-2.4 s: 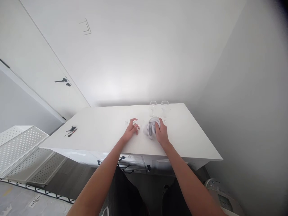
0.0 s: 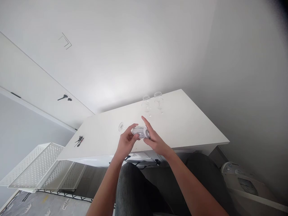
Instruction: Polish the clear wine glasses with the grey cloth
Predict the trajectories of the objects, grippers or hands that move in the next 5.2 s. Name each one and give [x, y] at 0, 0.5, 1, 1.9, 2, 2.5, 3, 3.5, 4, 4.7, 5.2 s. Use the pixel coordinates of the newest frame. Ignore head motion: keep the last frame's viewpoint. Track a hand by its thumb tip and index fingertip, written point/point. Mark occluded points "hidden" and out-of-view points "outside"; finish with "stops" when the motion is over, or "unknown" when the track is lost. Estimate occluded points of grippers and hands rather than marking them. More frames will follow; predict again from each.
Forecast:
grey cloth: [141, 132] [140, 133] [148, 128] [148, 138] [150, 137] [154, 127] [147, 128] [140, 133] [142, 138] [146, 139] [136, 139]
clear wine glass: [135, 131] [132, 131] [144, 129] [144, 140] [145, 139] [143, 137] [142, 129] [139, 135] [144, 140] [138, 135] [132, 135]
left hand: [139, 134]/[138, 124] [137, 136]/[134, 126] [143, 135]/[142, 126] [143, 144]/[136, 146] [144, 143]/[137, 147] [142, 142]/[138, 151] [143, 136]/[145, 146] [143, 142]/[141, 151] [143, 147]/[145, 156] [139, 139]/[142, 147] [135, 143]/[135, 150]
right hand: [145, 139]/[142, 118] [141, 134]/[142, 119] [150, 125]/[148, 118] [149, 133]/[142, 130] [151, 131]/[143, 131] [156, 124]/[156, 117] [150, 126]/[141, 134] [142, 141]/[136, 136] [149, 127]/[147, 134] [149, 126]/[145, 130] [135, 138]/[132, 134]

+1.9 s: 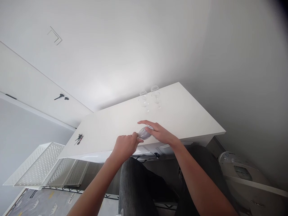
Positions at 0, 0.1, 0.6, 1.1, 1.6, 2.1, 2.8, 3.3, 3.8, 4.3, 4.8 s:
grey cloth: [145, 133] [146, 132] [151, 121] [144, 123] [137, 128] [139, 133] [143, 133] [133, 134] [139, 144] [138, 147] [132, 154]
clear wine glass: [142, 134] [142, 133] [141, 132] [139, 124] [137, 130] [142, 135] [135, 130] [129, 131] [128, 132] [126, 132] [124, 133]
left hand: [141, 138]/[134, 141] [141, 138]/[135, 142] [139, 136]/[137, 145] [140, 130]/[142, 140] [141, 136]/[139, 145] [140, 141]/[143, 150] [137, 133]/[140, 141] [133, 138]/[133, 144] [127, 127]/[135, 127] [127, 126]/[132, 129] [130, 128]/[132, 128]
right hand: [146, 127]/[139, 124] [147, 126]/[140, 125] [153, 118]/[152, 111] [147, 121]/[139, 129] [139, 136]/[133, 131] [146, 122]/[144, 128] [145, 120]/[143, 125] [132, 133]/[130, 130] [133, 136]/[133, 141] [129, 137]/[129, 146] [129, 146]/[132, 145]

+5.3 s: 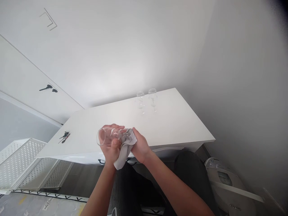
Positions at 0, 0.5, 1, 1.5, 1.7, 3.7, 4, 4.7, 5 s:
grey cloth: [126, 147] [136, 134] [130, 146] [139, 145] [143, 150] [159, 134] [161, 136] [164, 134] [164, 134]
clear wine glass: [111, 136] [125, 139] [122, 139] [125, 135] [133, 132] [158, 116] stops
left hand: [116, 138]/[111, 128] [135, 143]/[125, 129] [133, 146]/[127, 129] [135, 140]/[129, 127] [139, 135]/[135, 126] unknown
right hand: [133, 126]/[126, 133] [134, 128]/[133, 124] [132, 133]/[130, 130] [135, 132]/[134, 128] [135, 135]/[134, 133] [157, 126]/[154, 125] [156, 127]/[154, 126] [157, 124]/[160, 118] [156, 124]/[158, 119]

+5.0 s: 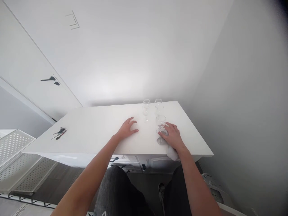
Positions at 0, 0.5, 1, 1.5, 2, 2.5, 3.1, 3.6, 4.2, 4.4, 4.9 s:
grey cloth: [166, 143] [167, 139] [165, 138] [150, 143] [113, 147] [107, 149] [152, 141] [160, 130] [125, 150] [116, 154] [112, 153]
clear wine glass: [161, 122] [160, 121] [158, 120] [139, 124] [95, 132] [85, 134] [81, 136] stops
clear wine glass: [146, 112] [146, 113] [146, 112] [125, 121] [85, 132] stops
clear wine glass: [147, 105] [147, 105] [146, 106] [124, 113] [85, 125] stops
clear wine glass: [158, 112] [158, 112] [158, 112] [142, 116] [103, 122] [96, 123] stops
clear wine glass: [158, 104] [158, 104] [158, 104] [158, 104] [158, 104] [158, 104] [158, 104] [158, 106] [115, 123] [104, 127] [100, 128]
left hand: [138, 130]/[137, 123] [148, 122]/[149, 115] [149, 120]/[151, 115] [128, 131]/[131, 124] [90, 142]/[96, 133] [89, 142]/[95, 133] stops
right hand: [160, 132]/[161, 127] [157, 132]/[157, 124] [156, 127]/[155, 122] [139, 132]/[140, 126] [101, 139]/[104, 132] [92, 141]/[97, 132] [140, 131]/[142, 123] [152, 120]/[154, 114] [115, 141]/[115, 132] [103, 145]/[105, 136] [100, 146]/[101, 137]

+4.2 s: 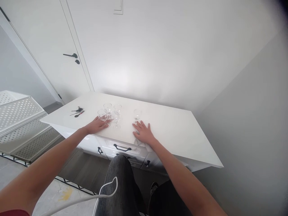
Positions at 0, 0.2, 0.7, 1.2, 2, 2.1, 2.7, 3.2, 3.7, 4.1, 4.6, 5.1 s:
grey cloth: [141, 143] [133, 144] [130, 142] [143, 144] [161, 125] [159, 126] [157, 130] [160, 123] [169, 123] [169, 119] [166, 121] [167, 121]
clear wine glass: [103, 116] [103, 116] [103, 116] [103, 117] [103, 117] [103, 117] [103, 117] [132, 126] [151, 116] [150, 117] [152, 119] [156, 118]
clear wine glass: [137, 116] [127, 116] [124, 116] stops
left hand: [108, 125]/[113, 119] [109, 125]/[112, 119] [108, 126]/[111, 119] [104, 127]/[104, 119] [98, 137]/[99, 133] [107, 133]/[107, 130] [110, 121]/[115, 119] [139, 127]/[139, 120] [164, 119]/[161, 114] [163, 118]/[160, 114] [163, 118]/[161, 115] [165, 121]/[164, 116]
right hand: [134, 132]/[133, 124] [124, 133]/[124, 125] [121, 133]/[121, 125] [138, 132]/[137, 127] [167, 124]/[167, 120] [167, 122]/[166, 120] [165, 121]/[165, 122] [170, 120]/[168, 120] [173, 120]/[171, 121] [169, 120]/[169, 116] [170, 120]/[170, 110] [172, 117]/[169, 111]

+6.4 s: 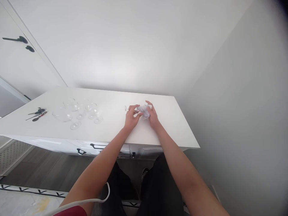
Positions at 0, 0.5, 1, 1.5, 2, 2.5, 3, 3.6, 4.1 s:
grey cloth: [144, 112] [144, 111] [159, 108] [154, 106] [145, 106] [148, 104] [152, 110] [150, 104] [149, 109]
clear wine glass: [137, 110] [138, 110] [155, 105] [146, 111] [142, 108] [143, 108] [148, 112] [144, 110] [147, 111]
left hand: [142, 112]/[140, 106] [143, 113]/[140, 106] [140, 112]/[142, 109] [143, 114]/[142, 117] [141, 110]/[139, 116] [140, 112]/[137, 118] [145, 116]/[144, 118] [141, 113]/[138, 118] [145, 115]/[142, 119]
right hand: [149, 106]/[146, 101] [148, 106]/[146, 102] [161, 104]/[162, 104] [156, 104]/[157, 101] [155, 102]/[146, 101] [142, 111]/[140, 105] [156, 105]/[151, 106] [147, 108]/[147, 103] [154, 104]/[147, 105]

